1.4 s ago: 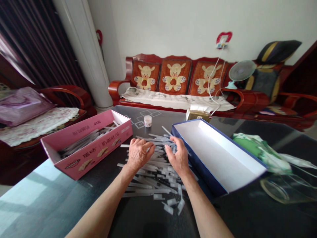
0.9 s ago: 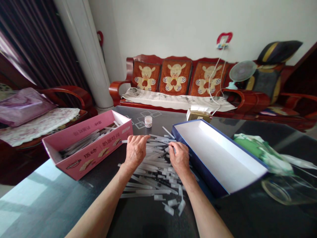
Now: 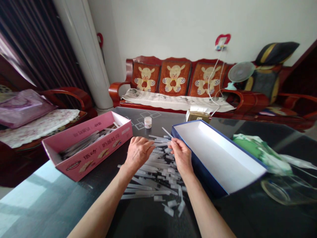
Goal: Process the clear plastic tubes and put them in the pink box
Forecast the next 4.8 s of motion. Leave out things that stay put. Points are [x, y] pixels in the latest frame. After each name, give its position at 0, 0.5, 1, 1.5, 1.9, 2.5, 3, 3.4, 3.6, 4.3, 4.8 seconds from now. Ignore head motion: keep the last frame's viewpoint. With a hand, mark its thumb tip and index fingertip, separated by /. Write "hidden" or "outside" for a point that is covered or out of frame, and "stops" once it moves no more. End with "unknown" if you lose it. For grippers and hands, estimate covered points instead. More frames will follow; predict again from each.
clear plastic tube: [155, 145] [161, 148] [162, 149] [163, 149] [161, 144] [161, 141] hidden hidden hidden hidden hidden
left hand: [154, 146]/[154, 144] [161, 150]/[160, 152] [164, 147]/[163, 156] [163, 152]/[164, 155] [159, 148]/[160, 142] [152, 144]/[152, 137] [148, 144]/[151, 138] [144, 137]/[148, 132] [121, 116]/[125, 114] [97, 132]/[95, 134] [136, 119]/[135, 123]
right hand: [172, 141]/[172, 139] [168, 142]/[165, 144] [169, 142]/[168, 143] [172, 141]/[169, 142] [166, 143]/[161, 141] [172, 143]/[170, 139] [165, 151]/[164, 144] [170, 149]/[167, 144] [175, 146]/[173, 143] [176, 146]/[173, 143] [169, 145]/[166, 143]

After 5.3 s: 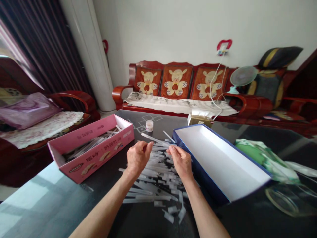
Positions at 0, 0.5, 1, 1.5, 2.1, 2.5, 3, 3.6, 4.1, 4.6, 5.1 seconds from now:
clear plastic tube: [156, 140] [157, 151] [150, 152] [149, 151] [149, 151] [149, 151] [149, 152] [143, 152] [141, 149] [145, 142] [157, 148]
left hand: [152, 142]/[150, 148] [161, 153]/[160, 151] [160, 153]/[159, 151] [159, 152]/[159, 150] [159, 152]/[159, 150] [159, 152]/[159, 150] [159, 153]/[159, 151] [158, 151]/[156, 152] [152, 149]/[156, 146] [150, 142]/[148, 142] [155, 147]/[154, 147]
right hand: [170, 147]/[168, 147] [165, 149]/[164, 153] [164, 151]/[163, 150] [165, 150]/[163, 152] [163, 152]/[163, 149] [163, 152]/[163, 148] [167, 153]/[166, 151] [168, 152]/[168, 144] [175, 151]/[171, 149] [172, 148]/[169, 144] [173, 145]/[172, 144]

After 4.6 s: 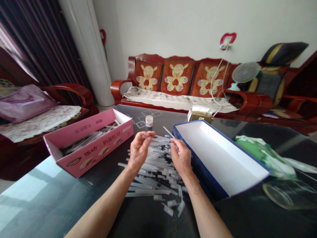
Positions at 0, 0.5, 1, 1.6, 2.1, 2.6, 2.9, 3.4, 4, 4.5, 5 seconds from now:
clear plastic tube: [145, 137] [157, 144] [161, 147] [164, 147] [166, 148] [162, 145] [161, 144] hidden hidden hidden hidden
left hand: [150, 138]/[148, 137] [155, 142]/[154, 142] [163, 148]/[159, 148] [164, 147]/[164, 150] [164, 150]/[165, 151] [159, 146]/[161, 143] [159, 148]/[161, 145] [157, 150]/[161, 144] [151, 137]/[153, 136] unknown
right hand: [173, 144]/[169, 140] [173, 141]/[172, 140] [167, 142]/[167, 142] [169, 142]/[168, 141] [168, 142]/[166, 141] [171, 139]/[170, 137] [164, 147]/[162, 143] [172, 147]/[169, 143] [173, 146]/[172, 144] [174, 144]/[172, 142] [178, 143]/[174, 139]

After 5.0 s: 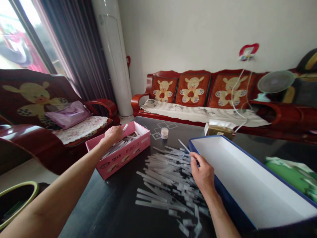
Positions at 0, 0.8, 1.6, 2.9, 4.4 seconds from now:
clear plastic tube: [120, 132] [170, 152] [168, 158] [166, 159] [164, 158]
left hand: [126, 132]/[124, 131] [173, 157]/[172, 154] [175, 161]/[173, 161] [175, 161]/[173, 160] [174, 161]/[174, 158]
right hand: [193, 158]/[190, 154] [182, 157]/[180, 160] [179, 161]/[178, 158] [180, 159]/[179, 158] [185, 163]/[182, 161]

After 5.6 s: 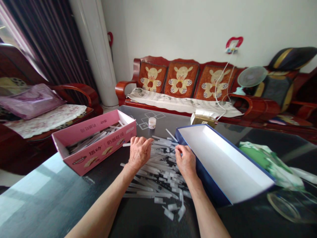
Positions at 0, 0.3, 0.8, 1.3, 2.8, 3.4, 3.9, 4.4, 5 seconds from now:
clear plastic tube: [140, 143] [142, 144] [151, 140] [166, 146] [164, 148] hidden hidden hidden hidden
left hand: [150, 144]/[153, 140] [152, 145]/[156, 142] [155, 142]/[155, 139] [160, 148]/[160, 148] [159, 150]/[161, 148] [159, 151]/[162, 151] [156, 144]/[158, 144] [103, 126]/[101, 128] [106, 128]/[103, 125]
right hand: [178, 149]/[175, 149] [177, 149]/[174, 145] [170, 145]/[166, 144] [179, 142]/[180, 144] [172, 151]/[168, 147] [170, 151]/[165, 149] [173, 148]/[171, 146] [174, 148]/[172, 145] [176, 147]/[173, 145]

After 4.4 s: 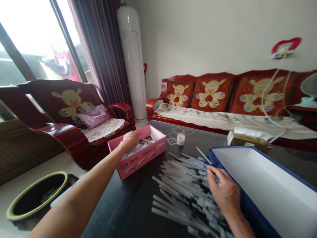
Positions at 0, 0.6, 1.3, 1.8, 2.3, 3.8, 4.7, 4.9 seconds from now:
clear plastic tube: hidden hidden [143, 134] [177, 150] [191, 158] [183, 168] stops
left hand: [139, 139]/[138, 141] [142, 141]/[139, 138] [150, 131]/[149, 132] [178, 142]/[177, 146] [187, 158]/[185, 162] [194, 171]/[193, 169] stops
right hand: [210, 171]/[207, 167] [211, 170]/[208, 167] [211, 170]/[208, 167] [200, 169]/[195, 168] [206, 167]/[205, 167] [201, 169]/[197, 171] [200, 169]/[197, 172] [203, 167]/[198, 170]

